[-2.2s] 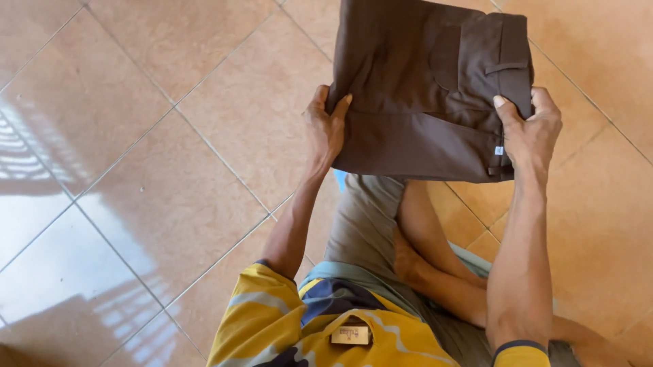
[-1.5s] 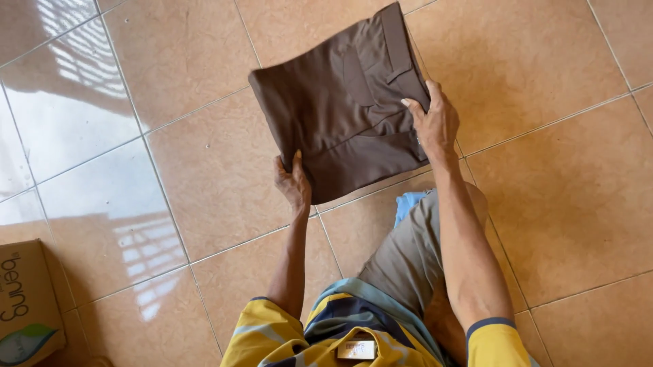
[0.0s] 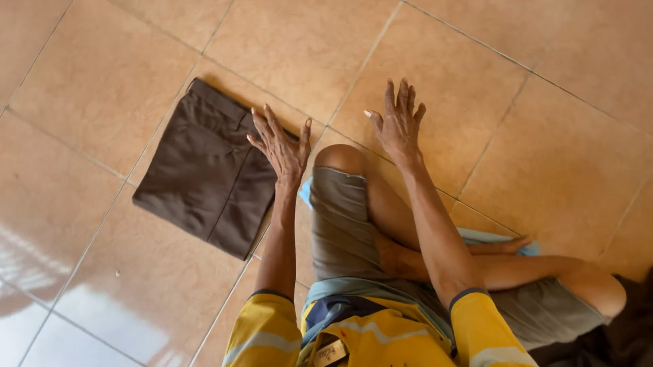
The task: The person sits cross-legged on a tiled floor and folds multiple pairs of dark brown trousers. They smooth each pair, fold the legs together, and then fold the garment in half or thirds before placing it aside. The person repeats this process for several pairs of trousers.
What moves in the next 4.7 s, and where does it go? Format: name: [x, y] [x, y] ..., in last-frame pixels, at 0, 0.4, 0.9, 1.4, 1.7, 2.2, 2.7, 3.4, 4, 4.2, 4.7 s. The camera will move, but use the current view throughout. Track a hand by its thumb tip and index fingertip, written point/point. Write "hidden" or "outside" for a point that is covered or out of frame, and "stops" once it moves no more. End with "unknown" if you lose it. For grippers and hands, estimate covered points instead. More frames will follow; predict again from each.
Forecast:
left hand: [312, 122]/[265, 106] [554, 178]/[546, 125] outside outside outside outside outside outside outside outside outside
right hand: [370, 112]/[390, 82] [604, 231]/outside outside outside outside outside outside outside outside [643, 365]/outside outside

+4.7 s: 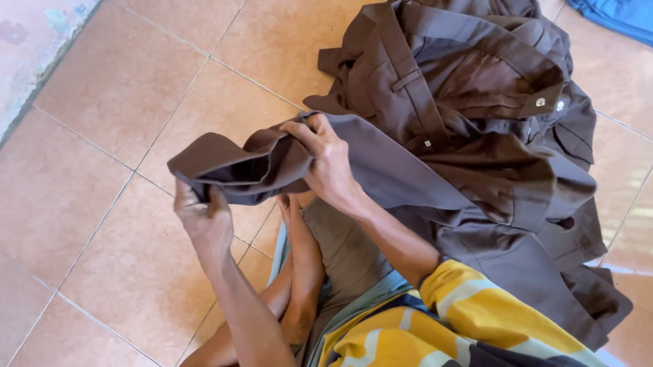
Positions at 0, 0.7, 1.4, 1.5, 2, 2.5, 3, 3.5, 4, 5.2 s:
dark brown trousers: [418, 173] [302, 205] [247, 253] [227, 263] [153, 328] [123, 366] [111, 366] outside outside [108, 310]
left hand: [215, 188]/[212, 161] [162, 233]/[160, 231] [97, 275]/[95, 282] [107, 280]/[113, 285] [147, 299]/[158, 293] [287, 273]/[247, 278] [198, 297]/[177, 302] [228, 311]/[190, 333] [281, 295]/[251, 305] [211, 271]/[173, 268]
right hand: [294, 143]/[280, 130] [195, 248]/[165, 226] [265, 215]/[254, 206] [243, 216]/[227, 208] [86, 314]/[36, 324] [268, 266]/[238, 241] [201, 281]/[189, 255] [283, 262]/[272, 257] [200, 279]/[168, 275] [224, 219]/[213, 193]

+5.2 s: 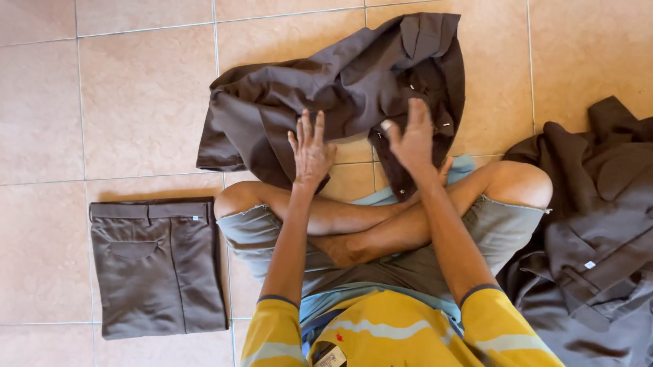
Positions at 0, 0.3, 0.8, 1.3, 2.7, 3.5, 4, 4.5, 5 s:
dark brown trousers: [332, 100] [323, 114] [311, 121] [311, 124] [319, 120] [294, 125] [296, 125] [300, 115] [314, 120]
left hand: [333, 146]/[320, 113] [277, 147]/[276, 142] [318, 148]/[309, 124] [305, 148]/[289, 134] [384, 168]/[375, 135] [249, 139]/[254, 141] [244, 139]/[248, 141] [253, 94]/[254, 92] [388, 135]/[391, 123]
right hand: [389, 124]/[413, 99] [364, 162]/[375, 166] [393, 138]/[404, 126] [390, 168]/[395, 162] [380, 160]/[383, 153] [413, 195]/[395, 169] [405, 204]/[406, 188] [415, 141]/[432, 159] [410, 165]/[407, 151]

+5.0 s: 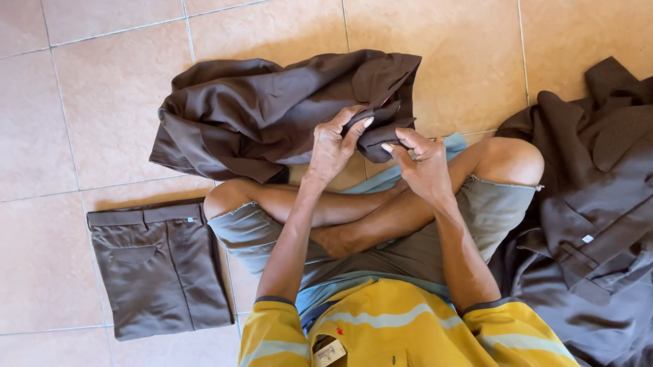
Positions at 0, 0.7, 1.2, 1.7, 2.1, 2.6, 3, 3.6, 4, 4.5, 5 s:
dark brown trousers: [291, 110] [276, 115] [278, 113] [312, 84] [354, 79] [351, 81] [348, 83] [343, 97] [336, 93] [337, 92] [333, 98]
left hand: [368, 119]/[370, 107] [373, 132]/[368, 113] [399, 137]/[398, 133] [282, 61]/[271, 61] [231, 138]/[224, 145] [220, 136]/[210, 155] [203, 144]/[198, 153] [197, 146]/[197, 155] [189, 150]/[193, 160] stops
right hand: [394, 148]/[390, 134] [367, 114]/[367, 105] [261, 175]/[258, 125] [421, 82]/[422, 73] [353, 165]/[353, 144] [409, 88]/[412, 64] [437, 54]/[427, 43] [398, 135]/[404, 131] [409, 93]/[418, 92] [403, 79]/[398, 72] [401, 125]/[393, 118]

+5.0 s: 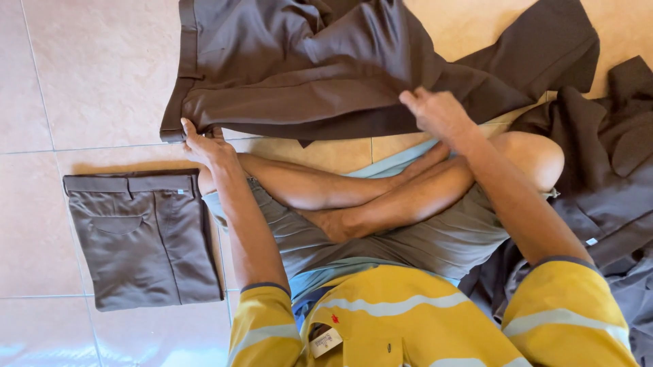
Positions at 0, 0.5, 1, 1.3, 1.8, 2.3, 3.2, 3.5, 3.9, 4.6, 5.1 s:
dark brown trousers: [347, 73] [353, 80] [357, 74] [353, 75] [351, 73] [329, 66] [279, 91] [284, 94] [297, 90] [292, 96] [294, 97]
left hand: [183, 118]/[185, 129] [186, 117]/[186, 131] [186, 116]/[186, 131] [185, 118]/[186, 132] [196, 119]/[194, 130] [352, 87]/[368, 59] [196, 106]/[189, 74] [199, 116]/[195, 90] [211, 134]/[203, 105] [205, 128]/[196, 113] [210, 128]/[205, 110]
right hand: [416, 109]/[409, 101] [406, 125]/[408, 119] [411, 97]/[420, 86] [399, 111]/[403, 97] [447, 70]/[438, 60] [376, 76]/[373, 69] [331, 116]/[328, 137] [347, 104]/[344, 96] [391, 74]/[406, 60] [370, 160]/[376, 143] [438, 110]/[424, 91]

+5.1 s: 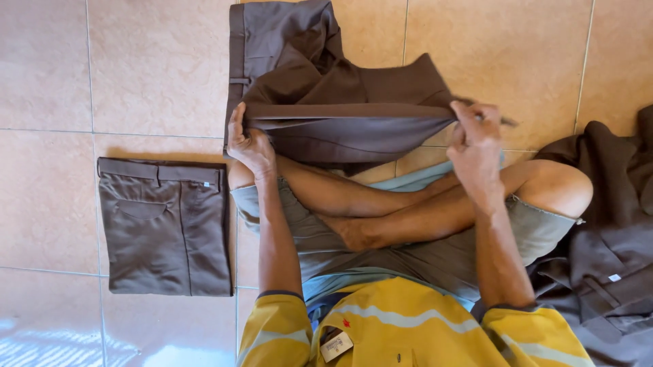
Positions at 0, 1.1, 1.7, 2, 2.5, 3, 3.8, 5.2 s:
dark brown trousers: [326, 102] [373, 75] [341, 78] [328, 78] [318, 83] [323, 86] [328, 89] [330, 87]
left hand: [243, 123]/[241, 106] [315, 143]/[316, 117] [311, 130]/[306, 103] [306, 127]/[297, 108] [304, 132]/[286, 111] [305, 128]/[284, 108] [282, 93]/[275, 94] [338, 141]/[339, 143]
right hand: [464, 127]/[452, 107] [447, 120]/[452, 100] [436, 116]/[439, 103] [432, 128]/[436, 110] [436, 99]/[444, 85] [448, 105]/[468, 104] [471, 91]/[475, 107] [491, 94]/[486, 98]

